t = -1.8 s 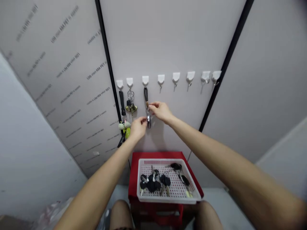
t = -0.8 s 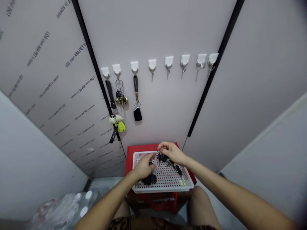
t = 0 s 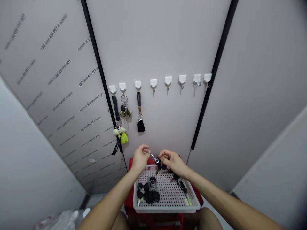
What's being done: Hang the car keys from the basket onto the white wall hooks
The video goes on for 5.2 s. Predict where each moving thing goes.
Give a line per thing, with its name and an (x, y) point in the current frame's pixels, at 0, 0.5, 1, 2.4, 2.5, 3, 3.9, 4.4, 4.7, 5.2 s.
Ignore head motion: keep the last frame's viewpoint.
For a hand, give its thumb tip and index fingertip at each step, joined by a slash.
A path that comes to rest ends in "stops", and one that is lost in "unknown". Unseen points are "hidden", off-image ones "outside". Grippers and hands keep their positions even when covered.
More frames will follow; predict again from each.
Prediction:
keys with silver clip: (157, 161) (158, 134) (154, 106) (154, 109) stops
black-headed keys on large ring: (153, 182) (153, 182) (153, 182) (157, 168) (156, 163) (164, 112) (167, 100) stops
thick bunch of black-headed keys: hidden hidden hidden hidden hidden (152, 200) (152, 200) (152, 193) (158, 187) (163, 189)
left hand: (149, 155)/(149, 149) (155, 129)/(154, 124) (154, 116)/(156, 106) (157, 172)/(158, 165) (160, 170)/(161, 163) (163, 120)/(164, 110) (151, 179)/(155, 171) (144, 187)/(148, 187) (146, 183)/(148, 186) (157, 164)/(155, 160)
right hand: (160, 160)/(159, 159) (157, 129)/(156, 132) (153, 97)/(153, 101) (156, 161)/(157, 165) (156, 157)/(158, 161) (169, 105)/(170, 105) (163, 160)/(160, 159) (161, 198)/(160, 194) (172, 188)/(171, 190) (157, 167)/(153, 166)

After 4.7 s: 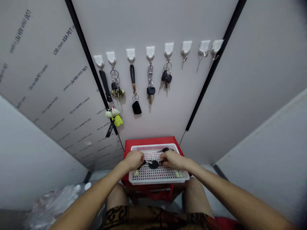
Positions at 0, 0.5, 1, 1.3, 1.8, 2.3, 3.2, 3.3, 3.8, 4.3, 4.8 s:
small set of black-headed keys: hidden (148, 149) (176, 88) (183, 64) (182, 70) stops
thick bunch of black-headed keys: (153, 164) (157, 166) (157, 166) (157, 166) (157, 166) (156, 164) (189, 84) (190, 71) (184, 71) (183, 74) (183, 74)
left hand: (141, 161)/(143, 163) (152, 144)/(150, 140) (174, 99)/(177, 92) (183, 79)/(186, 68) (160, 131)/(162, 125) (151, 169)/(155, 161) (186, 90)/(186, 80) (187, 79)/(190, 68) (179, 85)/(180, 74) (162, 149)/(164, 144) (165, 159)/(167, 150)
right hand: (166, 164)/(164, 165) (152, 147)/(148, 146) (182, 81)/(182, 85) (191, 53)/(191, 58) (188, 82)/(186, 82) (162, 171)/(158, 164) (195, 73)/(196, 73) (197, 59)/(197, 59) (195, 61)/(190, 58) (175, 146)/(171, 146) (173, 155)/(165, 153)

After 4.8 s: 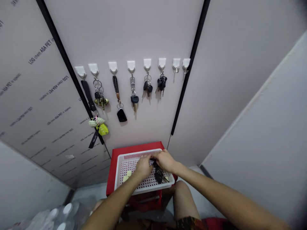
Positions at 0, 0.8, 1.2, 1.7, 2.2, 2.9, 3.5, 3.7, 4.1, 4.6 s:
pair of black-headed keys: (153, 160) (155, 140) (163, 132) (178, 81) (174, 82) stops
large bunch of black and silver keys: (159, 175) (159, 175) (159, 175) (159, 175) (159, 175) (162, 174) (159, 156) (163, 148) (190, 106) (195, 70)
left hand: (151, 166)/(153, 156) (150, 142)/(152, 141) (159, 135)/(157, 129) (180, 96)/(181, 84) (170, 110)/(170, 101) (157, 177)/(159, 170) (152, 155)/(156, 151) (159, 146)/(163, 141) (174, 117)/(178, 112) (184, 96)/(188, 85)
right hand: (158, 160)/(152, 159) (159, 142)/(157, 139) (164, 128)/(163, 130) (182, 69)/(180, 73) (183, 77)/(179, 80) (166, 175)/(162, 169) (161, 157)/(162, 161) (163, 148)/(161, 148) (182, 106)/(180, 110) (191, 67)/(189, 73)

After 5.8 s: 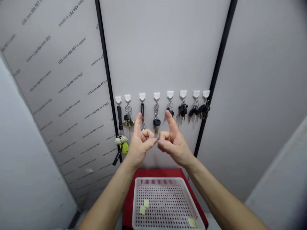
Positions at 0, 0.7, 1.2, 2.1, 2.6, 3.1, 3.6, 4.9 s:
neon green car key with lanyard and charm: (122, 140) (122, 140) (128, 140) (108, 120) (153, 192) (154, 199) stops
bunch of brass keys on rings: (128, 119) (128, 119) (125, 117) (112, 86) (152, 165) hidden hidden hidden
black key fob with leather strap: (143, 120) (143, 120) (142, 126) (134, 111) (161, 177) (184, 203) (184, 203) hidden
keys with silver clip: (157, 120) (157, 120) (157, 120) (157, 120) (157, 120) (157, 119) (159, 98) hidden
black-headed keys on large ring: (170, 111) (170, 111) (170, 111) (170, 111) (170, 111) (170, 112) (170, 97) hidden
thick bunch of black-headed keys: (183, 112) (183, 112) (183, 112) (183, 112) (183, 112) (183, 112) hidden (188, 106)
left hand: (157, 138)/(140, 115) (129, 127)/(115, 117) (128, 118)/(125, 117) (117, 92)/(113, 93) (155, 171)/(157, 163) (163, 128)/(154, 120) (165, 94)/(164, 96) (196, 109)/(194, 109)
right hand: (159, 141)/(167, 113) (149, 131)/(152, 118) (143, 115)/(141, 117) (133, 104)/(131, 105) (158, 168)/(154, 172) (172, 120)/(174, 111) (175, 91)/(171, 94) (199, 102)/(198, 102)

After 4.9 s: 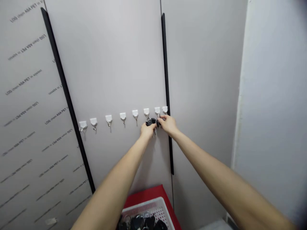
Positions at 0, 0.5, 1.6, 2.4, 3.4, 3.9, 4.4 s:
small set of black-headed keys: (149, 122) (146, 119) (149, 118) (147, 160) hidden hidden hidden
thick bunch of black-headed keys: (152, 122) (145, 117) (145, 105) (138, 147) hidden hidden hidden
pair of black-headed keys: (159, 122) (163, 121) (159, 116) (158, 115) hidden hidden hidden
large bunch of black and silver keys: (166, 123) (166, 123) (166, 123) (166, 123) (166, 123) (167, 117) (159, 126)
left hand: (155, 125)/(154, 125) (149, 119)/(147, 118) (147, 113)/(147, 105) (143, 155)/(144, 144) outside/(136, 218) unknown
right hand: (158, 119)/(159, 118) (160, 118)/(158, 112) (159, 114)/(157, 111) (156, 107)/(155, 107) (168, 123)/(169, 122) (169, 107)/(167, 107) (157, 118)/(155, 117)

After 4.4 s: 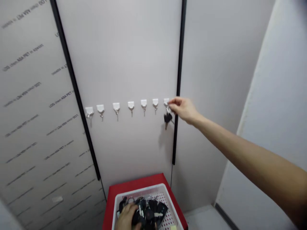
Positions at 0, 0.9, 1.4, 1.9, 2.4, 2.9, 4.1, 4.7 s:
neon green car key with lanyard and charm: (130, 229) (130, 229) (130, 229) (130, 229) (130, 229) (130, 229) (101, 186) (93, 147)
right hand: (169, 108)/(167, 107) (147, 127)/(146, 147) (140, 136)/(140, 156) (137, 143)/(137, 164) (125, 177)/(132, 190) (134, 200)/(133, 204) (98, 157)/(100, 154) (89, 118)/(88, 118)

